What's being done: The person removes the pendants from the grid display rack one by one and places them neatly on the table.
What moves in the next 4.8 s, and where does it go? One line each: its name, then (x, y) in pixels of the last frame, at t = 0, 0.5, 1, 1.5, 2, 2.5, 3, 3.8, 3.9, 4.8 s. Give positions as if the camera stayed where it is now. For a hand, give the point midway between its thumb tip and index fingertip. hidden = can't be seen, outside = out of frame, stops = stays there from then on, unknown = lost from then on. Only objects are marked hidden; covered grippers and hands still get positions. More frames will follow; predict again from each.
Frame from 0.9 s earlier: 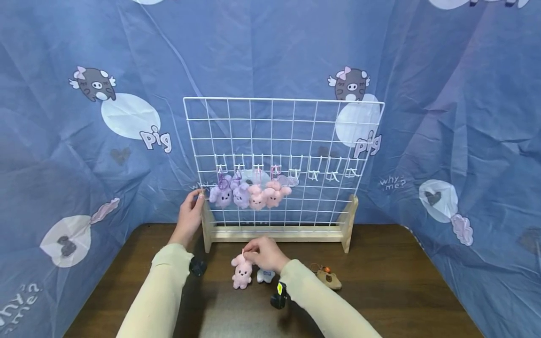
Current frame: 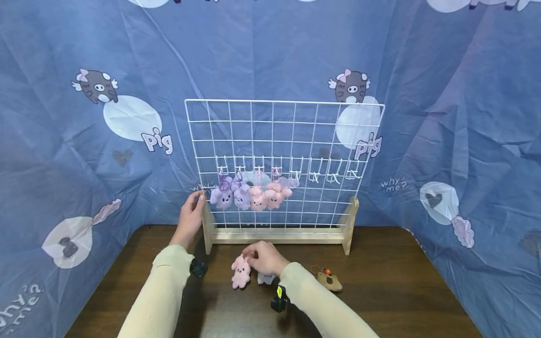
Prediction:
pink bunny plush pendant: (276, 196) (276, 196) (276, 196) (276, 196) (273, 196) (273, 197) (274, 201) (270, 211) (270, 212) (275, 230)
right hand: (245, 252) (257, 236) (275, 213) (277, 197) (275, 189) (271, 186) (271, 187) (272, 190) (272, 189) (271, 204)

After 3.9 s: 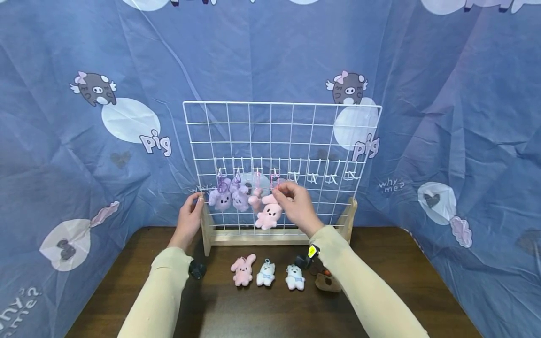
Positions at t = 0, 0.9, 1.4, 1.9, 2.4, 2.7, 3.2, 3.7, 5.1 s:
pink bunny plush pendant: (269, 213) (273, 231) (278, 253) (286, 276) (301, 297) (310, 309) (325, 320) (333, 324) (332, 319)
right hand: (270, 190) (270, 205) (272, 226) (277, 247) (291, 266) (298, 277) (312, 288) (322, 292) (319, 277)

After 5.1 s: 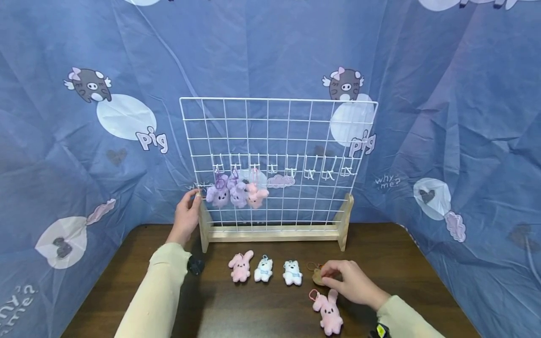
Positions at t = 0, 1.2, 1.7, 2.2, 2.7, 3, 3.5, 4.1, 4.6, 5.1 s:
pink bunny plush pendant: (255, 195) (255, 195) (255, 195) (254, 200) (258, 207) (256, 209) (257, 212) (262, 226) (269, 247) (275, 263)
right hand: (316, 273) (273, 202) (257, 189) (251, 188) (251, 191) (253, 191) (253, 191) (259, 205) (266, 224) (272, 240)

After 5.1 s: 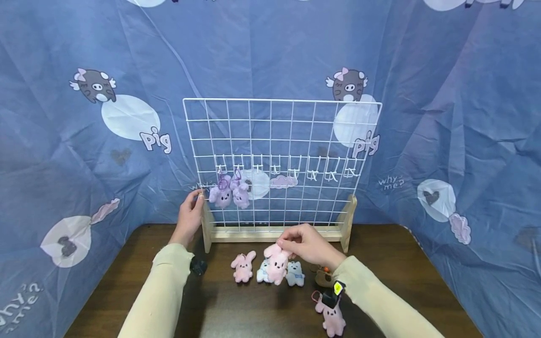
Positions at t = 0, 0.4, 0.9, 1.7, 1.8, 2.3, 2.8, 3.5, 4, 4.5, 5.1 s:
pink bunny plush pendant: (277, 264) (285, 275) (290, 291) (293, 308) stops
right hand: (274, 241) (280, 252) (285, 266) (288, 281) (288, 282) (287, 284) (289, 287) (294, 280) (293, 260) (277, 233) (253, 200)

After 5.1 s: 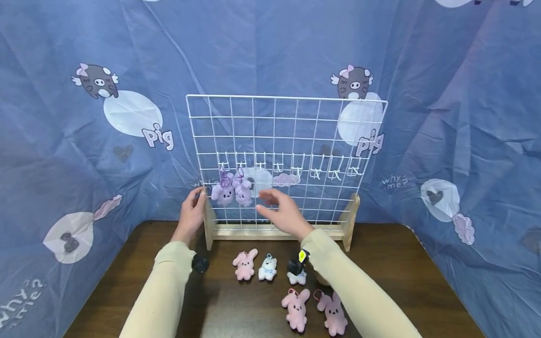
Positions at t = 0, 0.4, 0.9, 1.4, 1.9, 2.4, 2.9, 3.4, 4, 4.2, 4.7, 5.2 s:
purple bunny plush pendant: (243, 192) (243, 192) (237, 195) (238, 198) (239, 200) (238, 203) (239, 210) (244, 223) (251, 250) (252, 259) (254, 279) (257, 293)
right hand: (255, 198) (242, 188) (238, 185) (234, 186) (235, 188) (238, 188) (240, 194) (245, 208) (253, 234) (254, 241) (255, 260) (257, 274)

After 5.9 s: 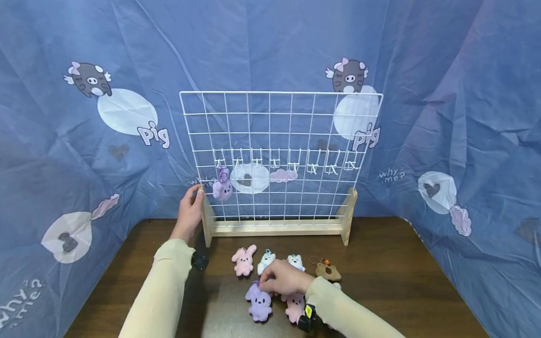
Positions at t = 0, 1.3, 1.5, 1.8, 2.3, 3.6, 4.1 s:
right hand: (259, 283) (262, 276) (264, 264) (259, 237) (246, 200) (220, 176) (218, 176)

